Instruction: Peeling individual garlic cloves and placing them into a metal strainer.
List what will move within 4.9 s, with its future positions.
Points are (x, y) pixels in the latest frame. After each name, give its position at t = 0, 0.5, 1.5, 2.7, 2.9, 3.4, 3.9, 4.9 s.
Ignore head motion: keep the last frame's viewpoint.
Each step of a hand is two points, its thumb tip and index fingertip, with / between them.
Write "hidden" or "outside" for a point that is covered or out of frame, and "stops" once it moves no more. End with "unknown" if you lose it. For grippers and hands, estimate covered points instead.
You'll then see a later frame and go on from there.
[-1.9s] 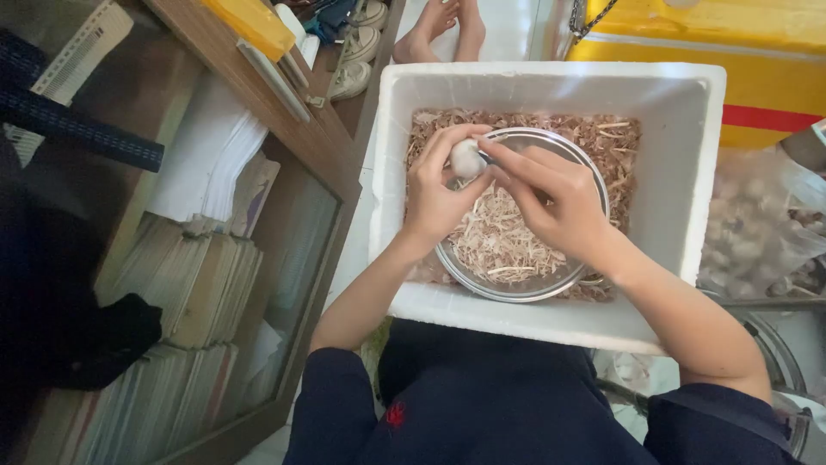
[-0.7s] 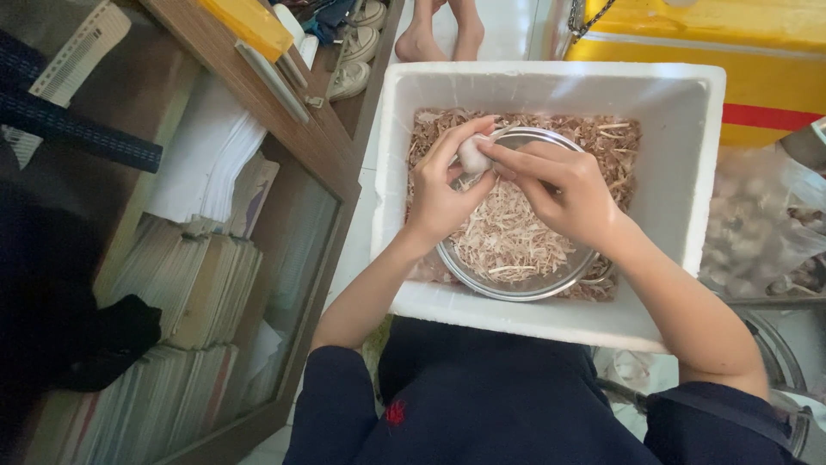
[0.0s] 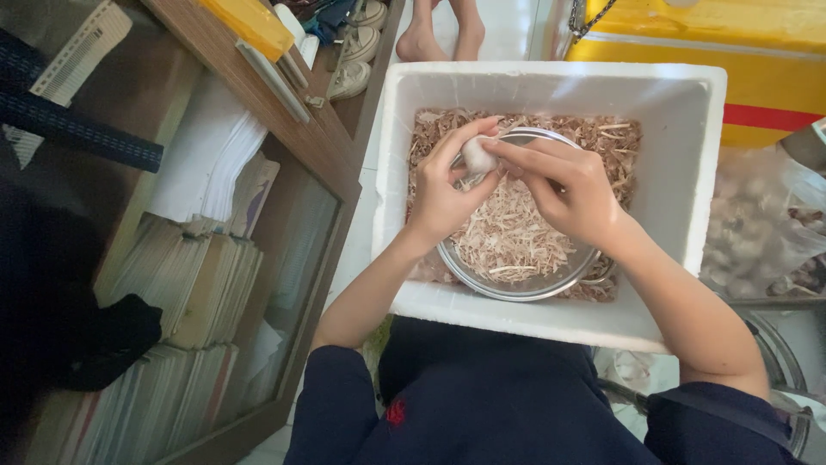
left hand: (502, 168)/(494, 117) (502, 169)/(495, 118) (503, 170)/(488, 114) (503, 171)/(478, 133) (502, 171)/(478, 133) (504, 171)/(483, 130) (505, 173)/(486, 129) (507, 174)/(489, 116)
right hand: (516, 159)/(488, 147) (514, 167)/(488, 148) (520, 155)/(499, 137) (518, 160)/(493, 129) (514, 161)/(492, 131) (512, 167)/(492, 139) stops

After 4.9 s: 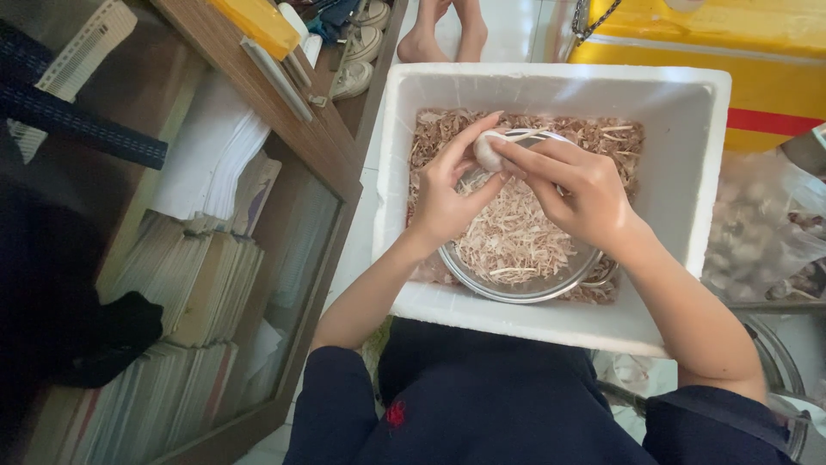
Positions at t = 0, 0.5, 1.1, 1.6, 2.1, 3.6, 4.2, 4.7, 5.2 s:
left hand: (510, 174)/(492, 115) (510, 174)/(493, 120) (508, 173)/(492, 123) (509, 170)/(488, 120) (507, 167)/(488, 116) (477, 170)/(487, 130) stops
right hand: (519, 162)/(497, 144) (519, 161)/(497, 147) (528, 155)/(502, 142) (539, 145)/(511, 131) (546, 139)/(522, 120) (514, 169)/(493, 145) stops

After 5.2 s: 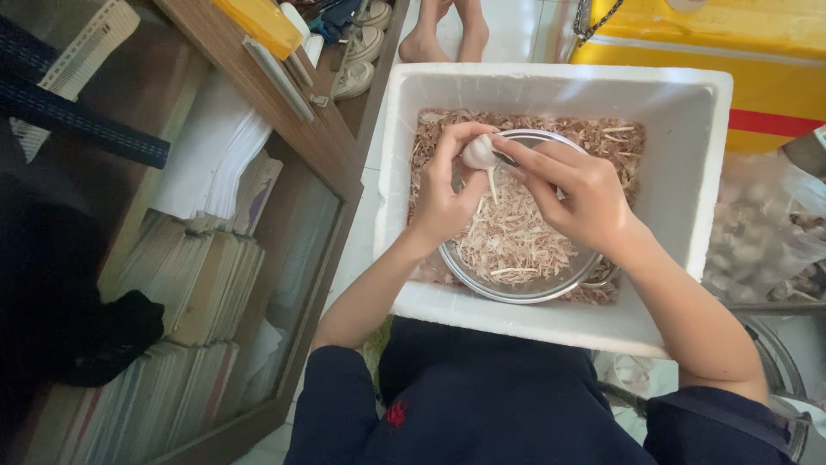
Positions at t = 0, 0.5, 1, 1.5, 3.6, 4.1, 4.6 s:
white garlic bulb with stem: (479, 154) (480, 154) (485, 156) (487, 163) (537, 275) stops
left hand: (477, 169)/(486, 133) (478, 171)/(487, 132) (476, 172)/(492, 138) (479, 176)/(499, 145) (535, 283)/(541, 262) (538, 282)/(548, 256) (540, 284)/(540, 265)
right hand: (517, 166)/(496, 144) (520, 164)/(497, 149) (528, 155)/(505, 142) (543, 144)/(515, 127) unknown

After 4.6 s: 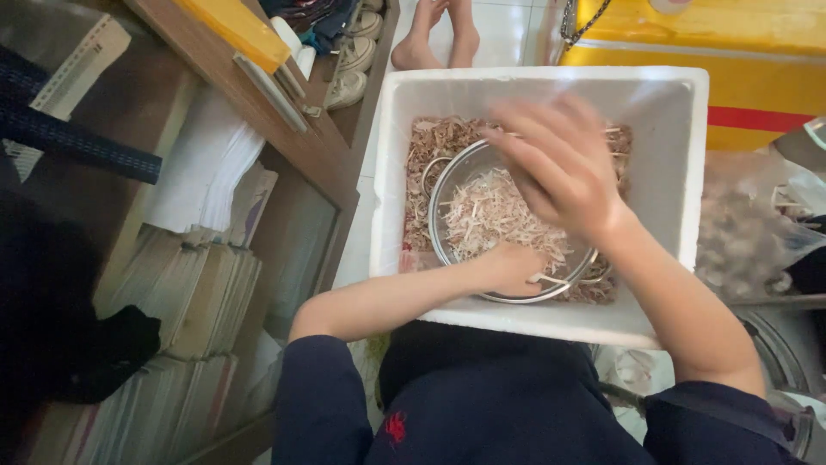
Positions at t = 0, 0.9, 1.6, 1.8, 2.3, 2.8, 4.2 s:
white garlic bulb with stem: (534, 276) (535, 277) (538, 277) (541, 275) (543, 277) (549, 281) (479, 144)
small paring knife: hidden (535, 130) (531, 171) (531, 179) (503, 201) (514, 190) (504, 152)
left hand: (536, 285)/(536, 267) (536, 286)/(530, 269) (539, 286)/(531, 272) (542, 285)/(530, 273) (544, 287)/(534, 275) (548, 289)/(547, 273) (495, 155)/(478, 126)
right hand: (530, 150)/(504, 130) (520, 135)/(526, 126) (528, 188)/(531, 177) (532, 192)/(535, 180) (494, 221)/(508, 202) (525, 214)/(519, 192) (520, 162)/(500, 131)

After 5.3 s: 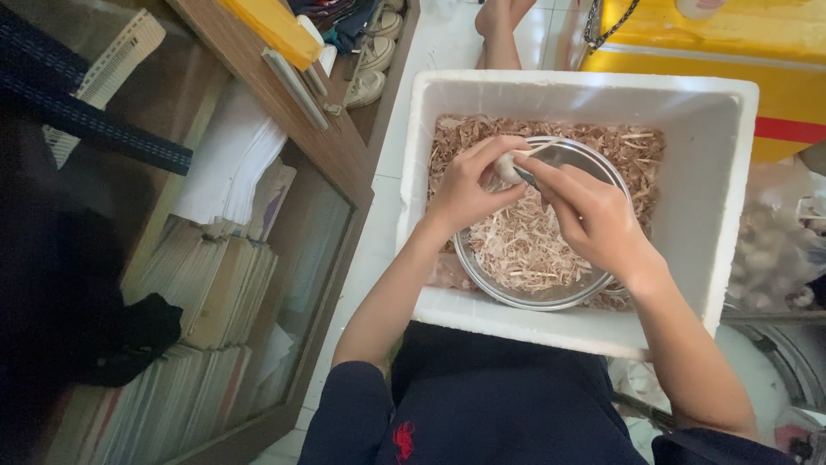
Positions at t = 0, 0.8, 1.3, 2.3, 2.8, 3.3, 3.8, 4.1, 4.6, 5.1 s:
small paring knife: (528, 177) (531, 178) (529, 177) (543, 171) (555, 167) (546, 169) (536, 171) stops
left hand: (524, 182)/(531, 147) (528, 181)/(532, 152) (527, 182)/(533, 151) (532, 183)/(535, 153) (532, 184)/(533, 149) (532, 184)/(535, 150) (529, 176)/(531, 149) (530, 175)/(531, 149) (530, 175)/(530, 144) (509, 169)/(537, 133)
right hand: (550, 182)/(519, 161) (553, 179)/(522, 165) (551, 181)/(520, 164) (558, 173)/(531, 157) (571, 164)/(541, 143) (560, 174)/(534, 147) (556, 176)/(527, 151) stops

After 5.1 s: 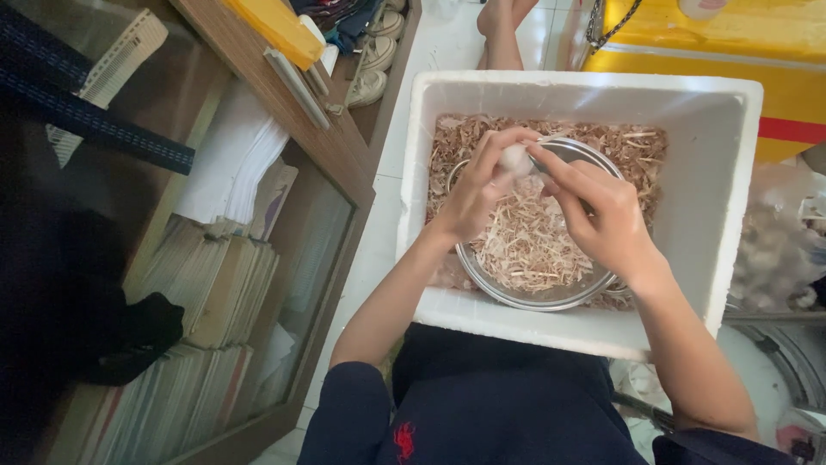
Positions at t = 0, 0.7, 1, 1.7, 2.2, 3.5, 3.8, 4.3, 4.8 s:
white garlic bulb with stem: (515, 160) (514, 176) (507, 177) (509, 181) (509, 181) (512, 183) stops
small paring knife: (538, 165) (532, 175) (530, 177) (529, 181) (528, 183) (527, 179) (528, 178) (528, 176) (534, 180)
left hand: (508, 169)/(536, 132) (500, 160)/(533, 147) (496, 159)/(529, 154) (500, 160)/(528, 159) (499, 162)/(526, 163) (501, 164)/(534, 164) (502, 165)/(533, 163) stops
right hand: (552, 178)/(531, 149) (541, 184)/(526, 149) (541, 187)/(521, 153) (541, 187)/(521, 149) (540, 189)/(520, 152) (542, 187)/(518, 163) stops

